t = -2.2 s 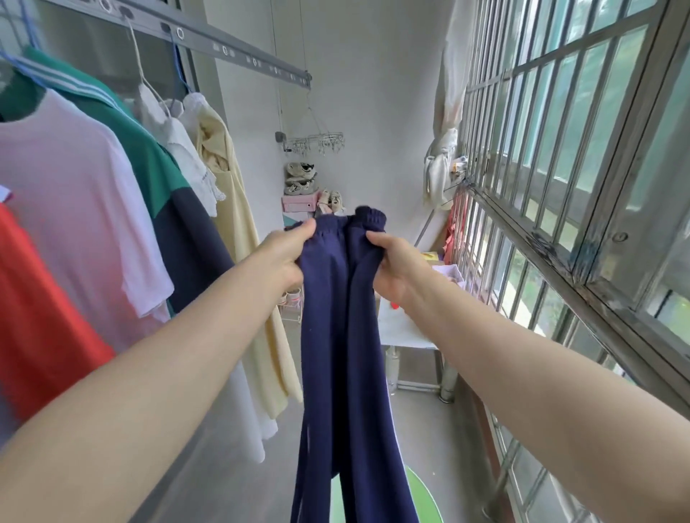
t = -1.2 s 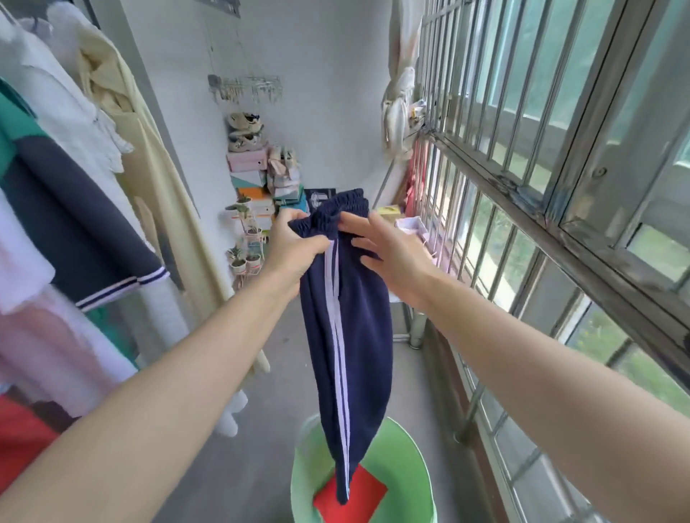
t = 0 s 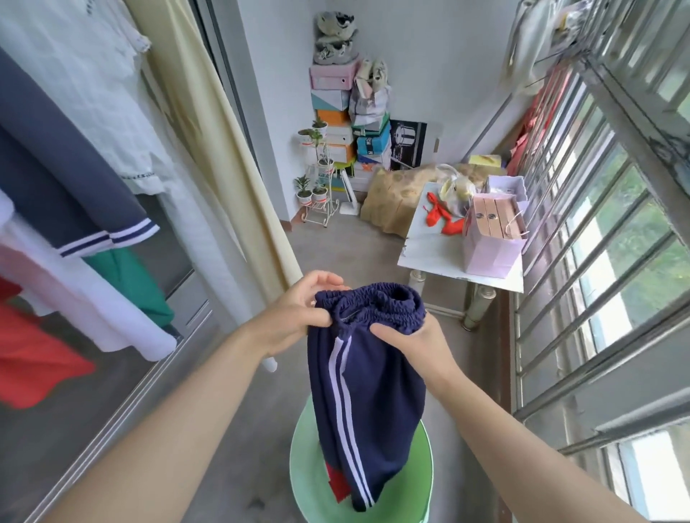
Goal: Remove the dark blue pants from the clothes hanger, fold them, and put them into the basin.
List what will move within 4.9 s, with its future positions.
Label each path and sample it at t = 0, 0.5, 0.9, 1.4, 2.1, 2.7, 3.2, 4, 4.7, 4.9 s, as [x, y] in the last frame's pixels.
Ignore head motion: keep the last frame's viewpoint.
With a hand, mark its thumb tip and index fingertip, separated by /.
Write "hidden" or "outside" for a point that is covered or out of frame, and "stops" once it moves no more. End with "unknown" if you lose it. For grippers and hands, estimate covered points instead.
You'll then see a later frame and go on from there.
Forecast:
navy pants with white stripes: [364, 388] [363, 380] [367, 369] [370, 388] [357, 405] [365, 403] [368, 368] [368, 352] [380, 368] [368, 370]
left hand: [330, 323]/[346, 288] [338, 313]/[348, 310] [341, 302]/[356, 304] [316, 305]/[355, 338] [328, 360]/[323, 327] [325, 339]/[329, 340] [337, 264]/[341, 261] [305, 272]/[340, 290] [335, 298]/[353, 300] [336, 296]/[354, 301]
right hand: [374, 327]/[383, 302] [378, 331]/[397, 300] [388, 395]/[387, 373] [413, 329]/[395, 335] [399, 408]/[402, 355] [413, 378]/[412, 371] [444, 287]/[414, 298] [443, 257]/[415, 261] [459, 333]/[428, 329] [394, 342]/[387, 342]

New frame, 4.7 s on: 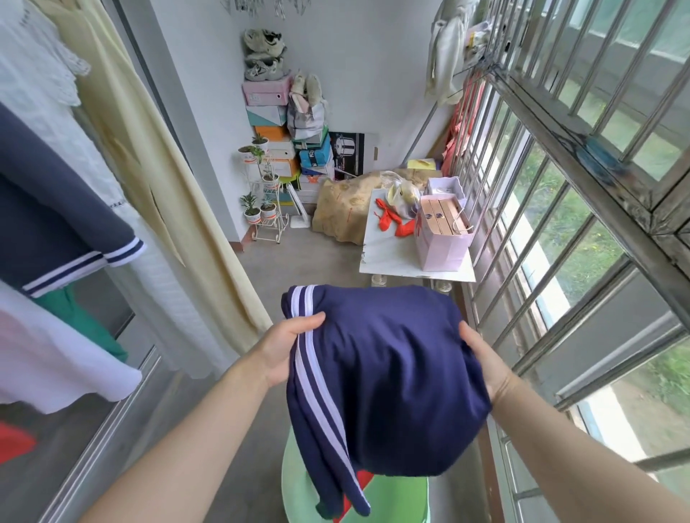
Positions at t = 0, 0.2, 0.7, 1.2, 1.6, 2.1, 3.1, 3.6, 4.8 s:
navy pants with white stripes: [383, 383] [370, 387] [365, 393] [380, 402] [376, 397] [350, 394] [385, 389] [355, 361] [363, 398]
left hand: [325, 320]/[341, 319] [325, 318]/[342, 319] [327, 359]/[301, 293] [339, 393]/[336, 335] [320, 375]/[320, 356] [311, 361]/[304, 352] [320, 359]/[327, 341] [304, 348]/[309, 340] [324, 381]/[322, 352]
right hand: [457, 336]/[421, 336] [394, 355]/[382, 355] [404, 333]/[389, 354] [406, 335]/[386, 352] [417, 326]/[394, 346] [368, 395]/[367, 316] [451, 299]/[442, 308] [406, 339]/[397, 338] [405, 372]/[394, 336]

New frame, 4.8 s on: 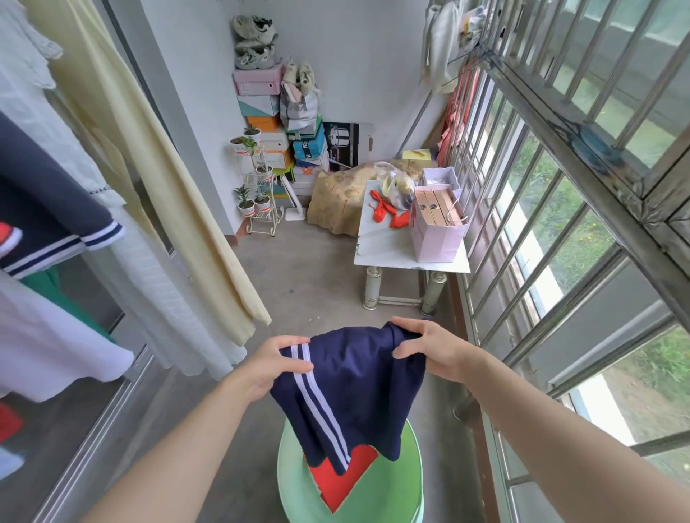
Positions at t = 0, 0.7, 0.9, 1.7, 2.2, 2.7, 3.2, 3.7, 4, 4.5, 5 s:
navy pants with white stripes: [354, 388] [341, 376] [346, 365] [353, 360] [349, 385] [335, 374] [317, 354] [348, 334] [355, 340] [358, 335] [356, 326]
left hand: [314, 372]/[313, 343] [288, 357]/[287, 324] [299, 356]/[292, 312] [279, 305]/[302, 316] [307, 349]/[306, 335] [302, 339]/[300, 331] [301, 327]/[299, 318] [315, 343]/[322, 338] [315, 355]/[327, 350] [310, 344]/[340, 352] [323, 338]/[330, 330]
right hand: [395, 362]/[385, 327] [385, 336]/[385, 336] [386, 319]/[377, 313] [415, 288]/[398, 307] [429, 306]/[389, 339] [397, 368]/[390, 349] [364, 373]/[372, 388] [396, 311]/[352, 323] [399, 316]/[363, 320] [409, 310]/[367, 309] [405, 308]/[368, 308]

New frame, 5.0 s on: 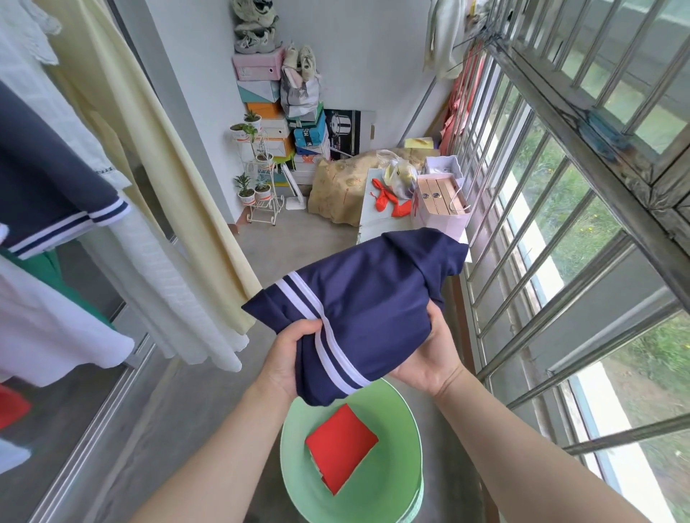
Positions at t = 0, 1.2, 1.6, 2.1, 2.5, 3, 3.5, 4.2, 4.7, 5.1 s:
navy pants with white stripes: [361, 311] [322, 398] [344, 442] [349, 444] [335, 435] [338, 440] stops
left hand: [328, 323]/[336, 315] [292, 411]/[296, 406] [319, 457]/[321, 455] [331, 457]/[334, 458] [324, 448]/[324, 446] [323, 448]/[318, 454] [313, 445]/[314, 450] [322, 465]/[324, 475] [316, 467]/[317, 472] [318, 463]/[317, 466]
right hand: [411, 294]/[373, 293] [369, 342]/[372, 356] [375, 399]/[379, 404] [371, 407]/[375, 412] [353, 402]/[355, 406] [356, 403]/[365, 406] [361, 417]/[359, 417] [370, 417]/[374, 425] [376, 429]/[368, 430] [358, 427]/[354, 428]

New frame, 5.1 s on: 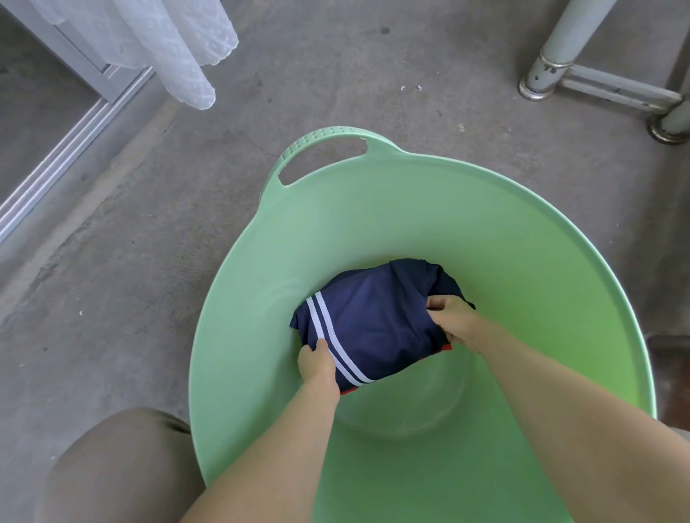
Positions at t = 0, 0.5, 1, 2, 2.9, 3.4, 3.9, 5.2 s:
left hand: [321, 342]/[322, 343] [307, 353]/[311, 356] [338, 382]/[330, 375] [308, 311]/[314, 311] [308, 317]/[297, 313] [356, 356]/[335, 286] [352, 378]/[357, 302] unknown
right hand: [422, 313]/[413, 312] [438, 298]/[440, 303] [442, 309]/[446, 316] [435, 266]/[435, 272] [437, 264]/[435, 252] [419, 308]/[429, 279] [429, 342]/[408, 283] unknown

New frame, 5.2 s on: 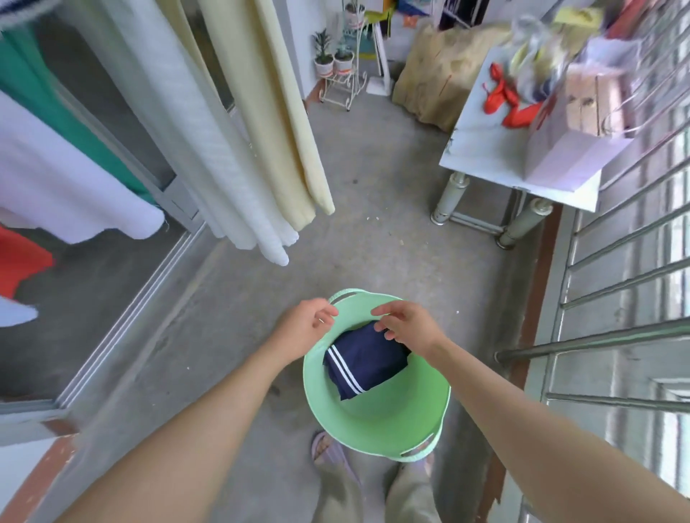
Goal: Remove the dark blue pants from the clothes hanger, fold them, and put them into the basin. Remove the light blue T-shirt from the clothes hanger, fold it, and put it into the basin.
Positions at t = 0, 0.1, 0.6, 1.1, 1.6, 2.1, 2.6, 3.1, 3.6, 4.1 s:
light blue T-shirt: [15, 313] [15, 313] [15, 313] [15, 313] outside outside outside outside outside outside
left hand: [324, 324]/[335, 316] [309, 315]/[320, 305] [61, 330]/[81, 308] unknown
right hand: [387, 320]/[374, 315] [376, 312]/[362, 306] [153, 221]/[108, 233] unknown

